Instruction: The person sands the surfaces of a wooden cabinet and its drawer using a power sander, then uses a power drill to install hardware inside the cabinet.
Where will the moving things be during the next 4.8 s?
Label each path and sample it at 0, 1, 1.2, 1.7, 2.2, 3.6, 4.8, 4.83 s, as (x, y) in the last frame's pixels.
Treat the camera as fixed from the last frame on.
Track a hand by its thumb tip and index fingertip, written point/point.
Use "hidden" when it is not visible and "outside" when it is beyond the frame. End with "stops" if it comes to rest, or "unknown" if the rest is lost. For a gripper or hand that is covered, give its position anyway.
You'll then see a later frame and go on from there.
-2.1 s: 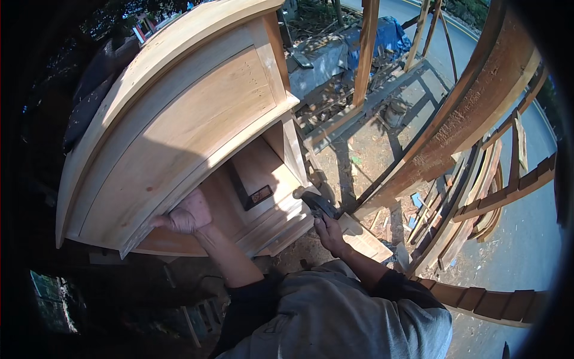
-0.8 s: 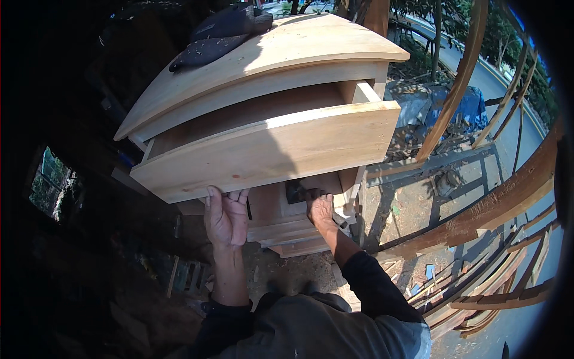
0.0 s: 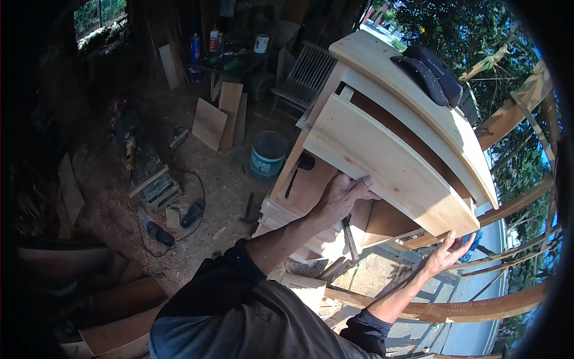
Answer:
wooden drawer: (387, 163) (414, 237) (411, 203) (408, 175) (394, 170) (373, 138) (369, 203) (369, 210)
left hand: (367, 177)/(372, 171) (320, 219)/(301, 175) (333, 179)/(300, 127) (333, 146)/(317, 124) (339, 137)/(314, 103) (269, 171)/(267, 166) (266, 168)/(266, 156) (261, 175)/(261, 162)
right hand: (455, 234)/(470, 234) (465, 280)/(477, 274) (465, 257)/(479, 258) (456, 232)/(477, 234) (458, 227)/(478, 230) (407, 206)/(402, 160) (442, 273)/(437, 268) (441, 279)/(436, 273)

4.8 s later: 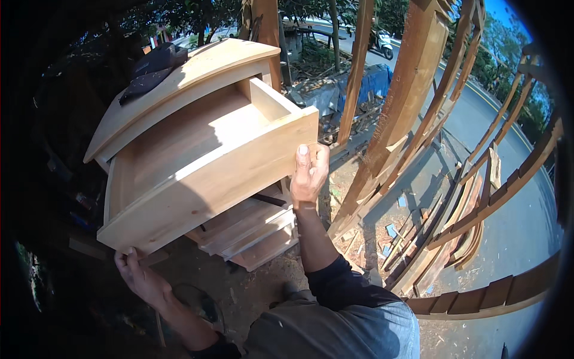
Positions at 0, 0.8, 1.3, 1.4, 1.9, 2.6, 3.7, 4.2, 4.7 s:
wooden drawer: (215, 180) (218, 194) (185, 132) stops
left hand: (130, 249)/(127, 242) (128, 263)/(121, 253) (115, 220)/(99, 222) (120, 220)/(104, 221) (159, 174)/(164, 164) (152, 169)/(152, 155) (147, 186)/(150, 158) (150, 179)/(156, 157) (149, 177)/(153, 161)
right hand: (303, 145)/(304, 145) (302, 176)/(318, 142) (271, 155)/(281, 133) (265, 156)/(273, 136) (212, 159)/(218, 130) (239, 130)/(258, 99) (225, 130)/(231, 103) (182, 145)/(174, 118) (191, 102)/(186, 74)

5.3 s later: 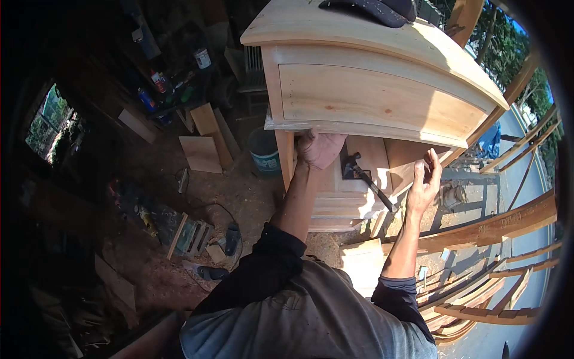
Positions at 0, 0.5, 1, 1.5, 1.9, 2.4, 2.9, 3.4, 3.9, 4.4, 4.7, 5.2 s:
wooden drawer: (381, 101) (374, 107) (391, 110) (391, 110) (391, 110) (391, 110) (391, 110) (391, 110) (404, 114) (418, 154) (424, 157) (426, 159)
yellow power sander: (146, 220) (146, 220) (146, 220) (151, 214) (148, 228) (252, 256) (378, 264) (399, 265) (479, 230) (495, 225) (499, 219) (491, 217)
left hand: (310, 132)/(322, 95) (310, 136)/(324, 104) (206, 234)/(211, 233) (157, 227)/(148, 230) (157, 244)/(155, 243) (261, 280)/(252, 269) (344, 279)/(342, 278) (357, 261)/(358, 265) (369, 134)/(367, 124) (370, 164)/(357, 134) (373, 171)/(361, 139) (374, 172)/(367, 140)
right hand: (420, 161)/(432, 150) (363, 192)/(367, 176) (341, 265)/(341, 255) (306, 272)/(313, 269) (269, 263)/(275, 259) (255, 262)/(254, 261) (382, 264)/(376, 248) (400, 258)/(405, 248) (479, 222)/(470, 207) (488, 225)/(480, 202) (491, 223)/(487, 193) (483, 218)/(479, 193)

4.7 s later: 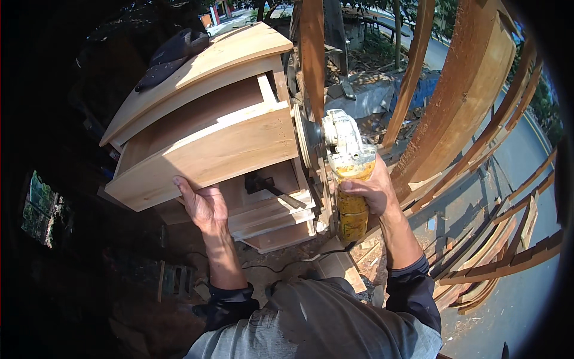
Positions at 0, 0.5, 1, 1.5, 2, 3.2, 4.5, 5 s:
wooden drawer: (208, 154) (205, 156) (208, 155) (213, 155) (213, 149) (212, 151) (219, 141) (205, 118)
yellow power sander: (350, 171) (331, 174) (345, 188) (363, 186) (352, 163) (350, 156) (343, 215) (334, 215)
left hand: (174, 182)/(178, 163) (174, 183)/(179, 162) (173, 181)/(176, 161) (174, 178)/(177, 159) (199, 169)/(203, 150) (192, 171)/(198, 151) (219, 174)/(198, 154) (223, 146)/(199, 127)
right hand: (343, 180)/(347, 147) (335, 179)/(340, 152) (332, 199)/(339, 165) (335, 198)/(344, 169) (331, 179)/(337, 142) (333, 169)/(338, 133) (328, 225)/(336, 209) (331, 230)/(339, 211)

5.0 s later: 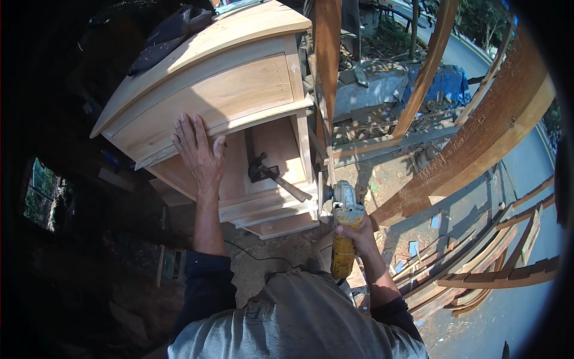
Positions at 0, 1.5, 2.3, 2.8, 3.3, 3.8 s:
wooden drawer: (202, 106) (211, 124) (202, 138) (203, 139) (203, 139) (207, 135)
yellow power sander: (345, 226) (347, 244) (366, 157) (359, 168) (354, 186) (351, 194)
left hand: (223, 135)/(196, 115) (174, 159)/(177, 125) (183, 157)/(189, 140) (182, 158)/(189, 140) (181, 158)/(187, 141) (178, 159)/(185, 141)
right hand: (337, 230)/(346, 209) (337, 246)/(351, 223) (364, 160)/(355, 133) (351, 173)/(347, 143) (343, 191)/(348, 161) (342, 194)/(348, 164)

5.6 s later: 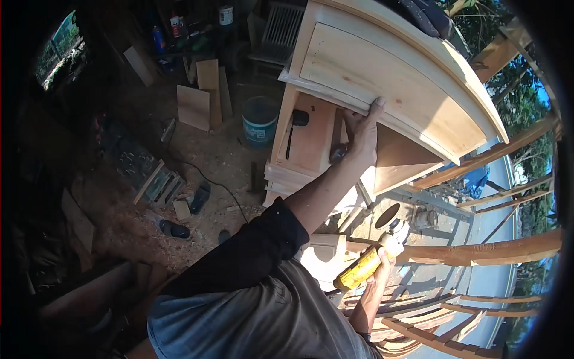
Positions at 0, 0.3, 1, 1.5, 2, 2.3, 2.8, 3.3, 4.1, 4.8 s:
wooden drawer: (396, 88) (401, 90) (401, 90) (401, 90) (401, 90) (401, 90) (401, 90) (385, 106) (386, 153) (398, 186)
yellow power sander: (371, 258) (349, 274) (334, 282) (322, 259) (322, 261) (325, 270) (325, 282) (290, 295) (229, 287) (208, 178)
left hand: (381, 103)/(364, 104) (383, 109)/(378, 98) (336, 74)/(362, 77) (365, 119)/(380, 98) (367, 93)/(369, 77) (376, 116)/(382, 96) (366, 118)/(378, 103) (341, 134)/(351, 115) (327, 182)/(345, 182) (381, 158)/(390, 175)
right hand: (380, 250)/(380, 243) (359, 266)/(359, 261) (343, 280)/(344, 276) (322, 255)/(331, 255) (322, 258)/(330, 254) (335, 261)/(343, 256) (339, 280)/(339, 276) (306, 296)/(320, 294) (232, 279)/(245, 321) (220, 157)/(188, 204)

